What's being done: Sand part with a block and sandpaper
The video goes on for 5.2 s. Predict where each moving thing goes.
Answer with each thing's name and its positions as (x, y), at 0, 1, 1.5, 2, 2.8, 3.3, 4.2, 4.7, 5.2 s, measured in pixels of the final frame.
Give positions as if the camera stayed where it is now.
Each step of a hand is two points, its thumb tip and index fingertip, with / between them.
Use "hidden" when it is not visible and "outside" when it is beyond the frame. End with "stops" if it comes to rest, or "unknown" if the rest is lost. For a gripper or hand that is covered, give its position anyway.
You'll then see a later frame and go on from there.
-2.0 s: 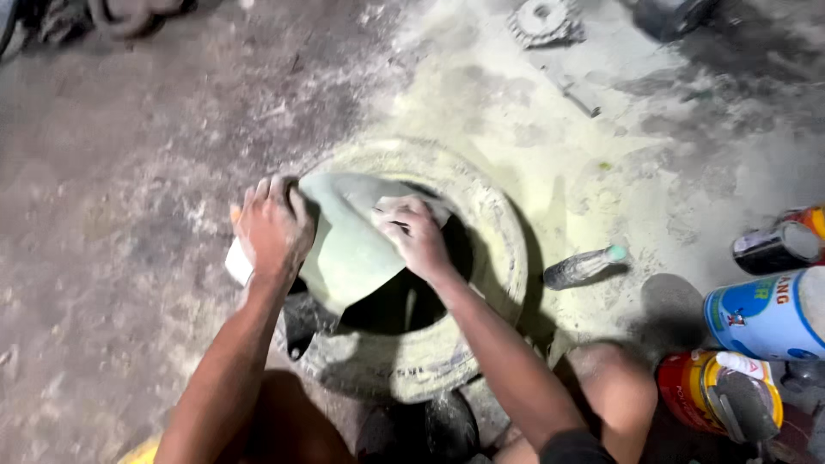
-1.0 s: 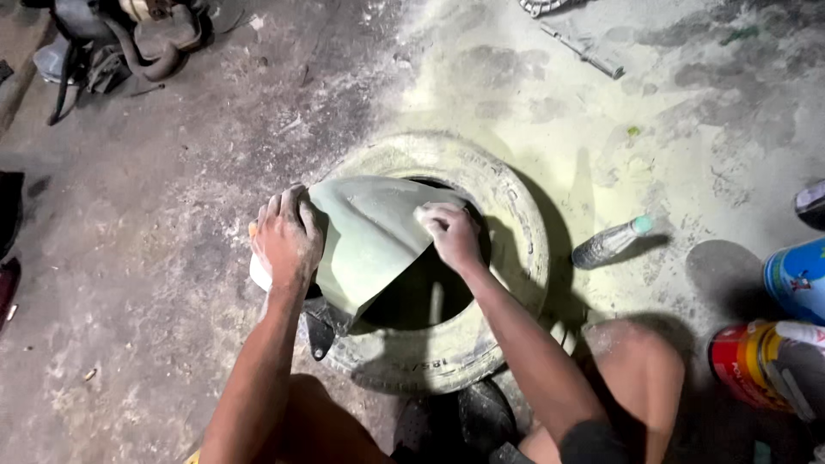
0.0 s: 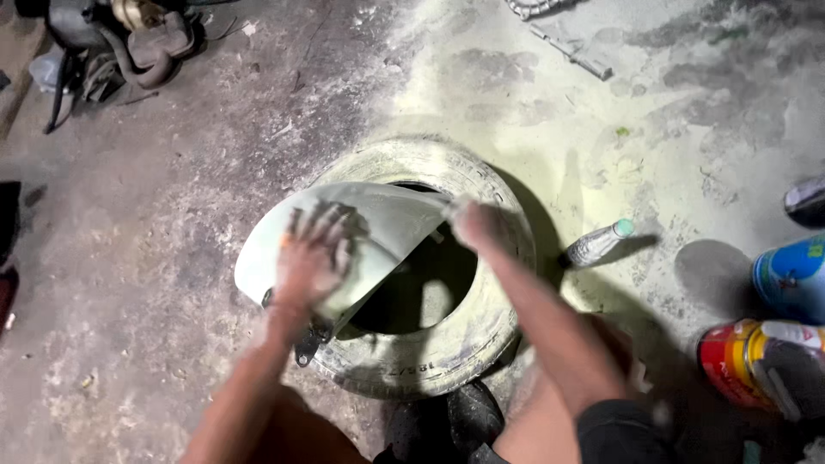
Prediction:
pale green motorcycle fuel tank: (342, 247) (340, 243) (326, 259) (328, 255) (310, 269) (328, 259) (332, 260) (347, 252) (400, 312)
sanding block with sandpaper: (454, 210) (489, 159) (515, 192) (390, 296) (259, 268) (263, 280) (274, 256) (466, 315) (519, 367)
left hand: (353, 243)/(354, 222) (431, 253)/(386, 219) (450, 318)/(448, 289) (255, 238)/(258, 222) (222, 252)/(250, 243) (214, 240)/(245, 234) (249, 237)/(263, 229) (285, 221)/(292, 208) (375, 272)/(374, 279)
right hand: (443, 222)/(438, 221) (482, 145)/(486, 124) (506, 167)/(508, 151) (388, 285)/(384, 273) (264, 274)/(262, 275) (285, 293)/(284, 300) (302, 267)/(282, 274) (448, 296)/(461, 278) (522, 356)/(523, 337)

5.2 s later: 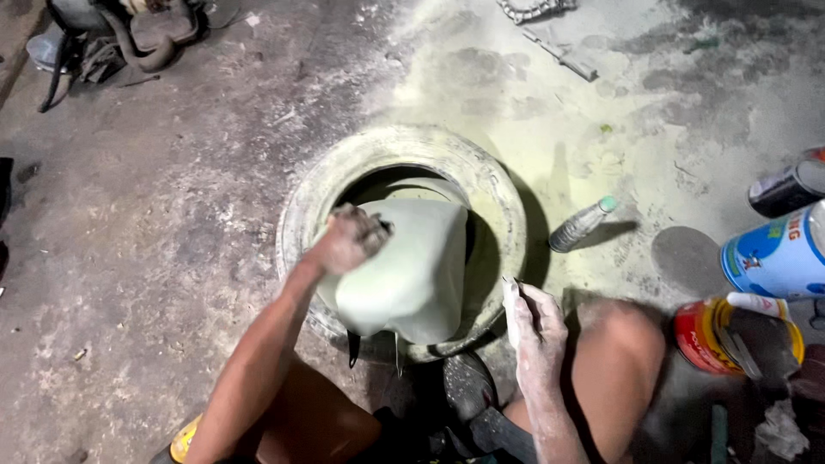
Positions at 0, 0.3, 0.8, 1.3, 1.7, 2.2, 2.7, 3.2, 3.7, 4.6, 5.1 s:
pale green motorcycle fuel tank: (402, 268) (400, 271) (394, 268) (357, 306) (348, 258) (381, 177) (373, 195) (374, 209) (361, 201) (361, 201) (358, 195)
sanding block with sandpaper: (512, 311) (496, 315) (471, 307) (392, 413) (398, 368) (392, 359) (406, 370) (425, 351) (369, 403) (415, 391) (404, 393)
wide paintbrush with orange-tipped handle: hidden hidden hidden hidden hidden hidden hidden hidden outside (448, 327) (364, 269)
left hand: (381, 230)/(379, 239) (389, 255)/(389, 252) (391, 226)/(374, 248) (339, 254)/(333, 248) (365, 158)/(332, 202) (367, 144)/(368, 140) (341, 195)/(333, 191) (341, 218)/(340, 211) (380, 414)/(389, 394) (387, 394)/(370, 364) (323, 298)/(303, 272)
right hand: (515, 300)/(515, 285) (507, 307)/(507, 292) (489, 292)/(486, 283) (417, 392)/(420, 407) (406, 353)/(402, 334) (413, 344)/(399, 335) (424, 343)/(401, 359) (448, 337)/(427, 330) (419, 406)/(403, 409) (736, 285)/(738, 283) (361, 265)/(386, 260)

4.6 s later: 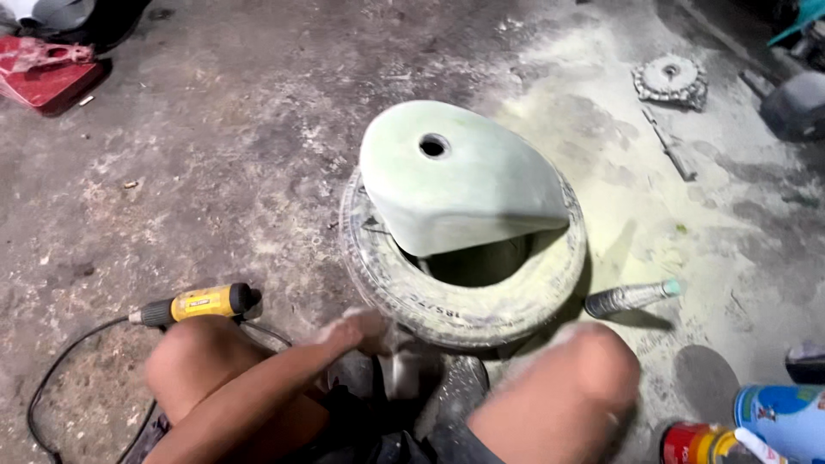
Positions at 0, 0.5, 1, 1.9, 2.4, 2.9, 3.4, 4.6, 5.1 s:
pale green motorcycle fuel tank: (454, 180) (452, 175) (452, 188) (447, 184) (454, 167) (454, 154) (452, 140) (452, 133) (446, 142)
wide paintbrush with orange-tipped handle: (497, 323) (440, 237) (468, 218) (554, 246) (538, 213) (558, 208) (471, 141) (517, 159) (323, 8)
left hand: (390, 360)/(384, 327) (373, 248)/(365, 217) (387, 234)/(386, 218) (369, 204)/(377, 201) (372, 169)/(382, 192) (373, 150)/(379, 168) (378, 144)/(383, 154) (386, 142)/(390, 148) (348, 127)/(388, 151)
right hand: (762, 429)/(765, 428) (451, 229)/(468, 239) (496, 196)/(507, 202) (535, 246)/(550, 252) (568, 211)/(583, 219) (561, 217)/(562, 221) (479, 177)/(474, 167) (544, 150)/(534, 150) (305, 22)/(349, 56)

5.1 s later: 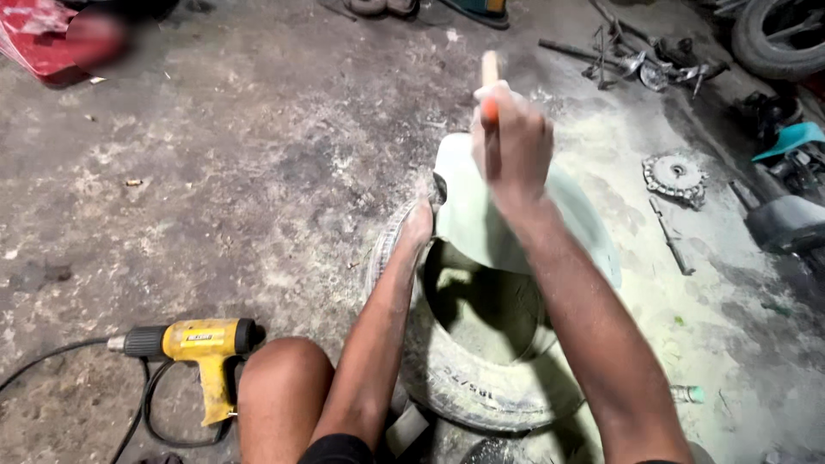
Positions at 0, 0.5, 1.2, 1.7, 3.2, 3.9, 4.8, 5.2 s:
pale green motorcycle fuel tank: (516, 217) (523, 212) (522, 225) (529, 231) (511, 252) stops
wide paintbrush with orange-tipped handle: (491, 93) (471, 193) (441, 162) (510, 201) (629, 385) (603, 384) (600, 394) (620, 402)
left hand: (426, 184)/(453, 213) (425, 177)/(433, 208) (443, 167)/(465, 193) (451, 192)/(453, 223) (435, 254)/(437, 260) (503, 309)/(517, 261) (502, 306)/(514, 263) (511, 309)/(526, 264)
right hand: (475, 104)/(482, 134) (488, 202)/(492, 213) (433, 188)/(425, 165) (498, 229)/(489, 208) (632, 395)/(632, 390) (603, 391)/(608, 388) (600, 401)/(606, 396) (622, 402)/(631, 397)

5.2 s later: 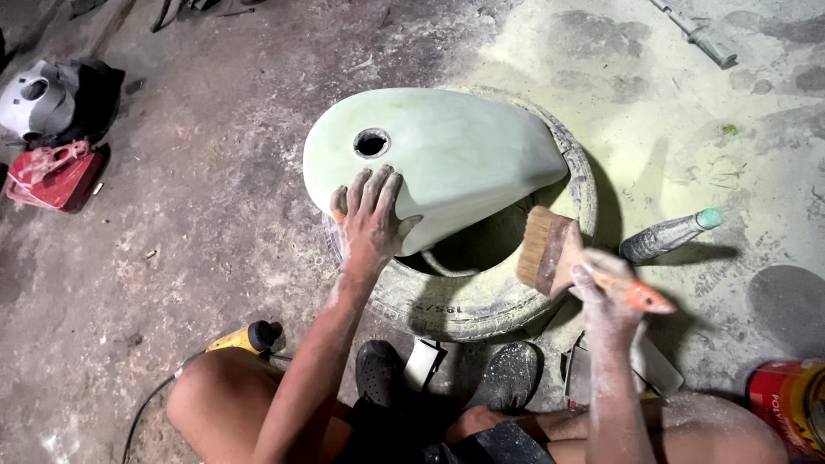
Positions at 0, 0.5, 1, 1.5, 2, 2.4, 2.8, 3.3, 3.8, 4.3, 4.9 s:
pale green motorcycle fuel tank: (425, 164) (422, 159) (424, 138) (423, 133) (419, 131) (424, 129) (425, 142) (423, 142) (427, 133) stops
sanding block with sandpaper: (421, 363) (421, 363) (430, 361) (439, 358) (441, 359) (443, 361) (458, 278) (421, 171) (417, 138) (416, 114) (420, 130)
wide paintbrush with orange-tipped handle: (577, 263) (609, 371) (602, 363) stops
left hand: (417, 223)/(397, 174) (386, 188)/(389, 127) (380, 115)/(378, 80) (395, 146)/(371, 75) (387, 113)/(366, 72) (387, 109)/(368, 67) (409, 140)/(375, 83) (354, 101)/(370, 96) (348, 66)/(354, 85) (345, 65)/(352, 79) (345, 70)/(352, 88)
right hand: (571, 264)/(585, 254) (585, 365)/(608, 364) (464, 380)/(473, 396) (419, 369)/(445, 345) (437, 370)/(464, 348) (436, 383)/(435, 375) (448, 278)/(463, 286) (423, 177)/(413, 162) (412, 163)/(402, 134) (391, 141)/(391, 115) (405, 158)/(407, 118)

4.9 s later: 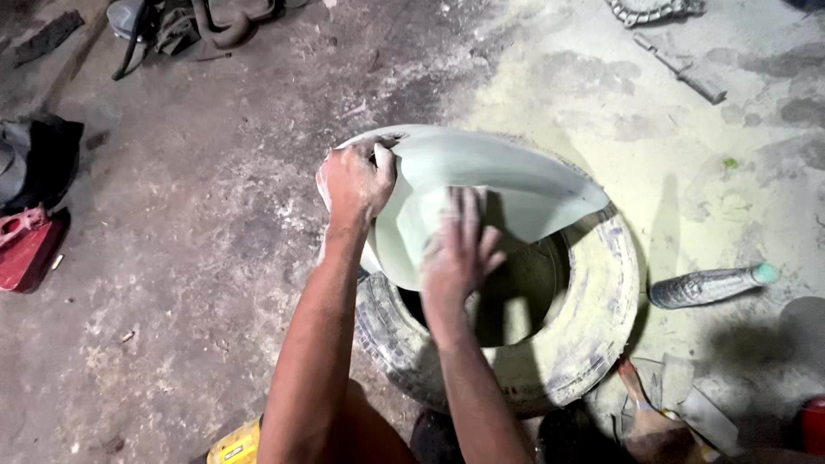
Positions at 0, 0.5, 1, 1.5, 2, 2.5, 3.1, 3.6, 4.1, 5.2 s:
sanding block with sandpaper: (467, 209) (465, 209) (464, 204) (465, 206) (439, 212) (433, 212) (428, 208) (434, 194) (450, 202) (462, 208)
left hand: (380, 150)/(385, 164) (382, 150)/(387, 154) (381, 149)/(390, 150) (384, 148)/(387, 163) (379, 143)/(385, 155) (375, 132)/(377, 150) (370, 126)/(372, 142) (374, 132)/(378, 153) (375, 137)/(376, 159) (376, 147)/(389, 153)
right hand: (446, 236)/(450, 196) (445, 228)/(448, 195) (442, 241)/(442, 223) (433, 239)/(430, 205) (422, 256)/(418, 201) (418, 231)/(417, 201) (414, 219)/(412, 188) (421, 216)/(419, 188) (419, 235)/(417, 198) (434, 245)/(425, 208)

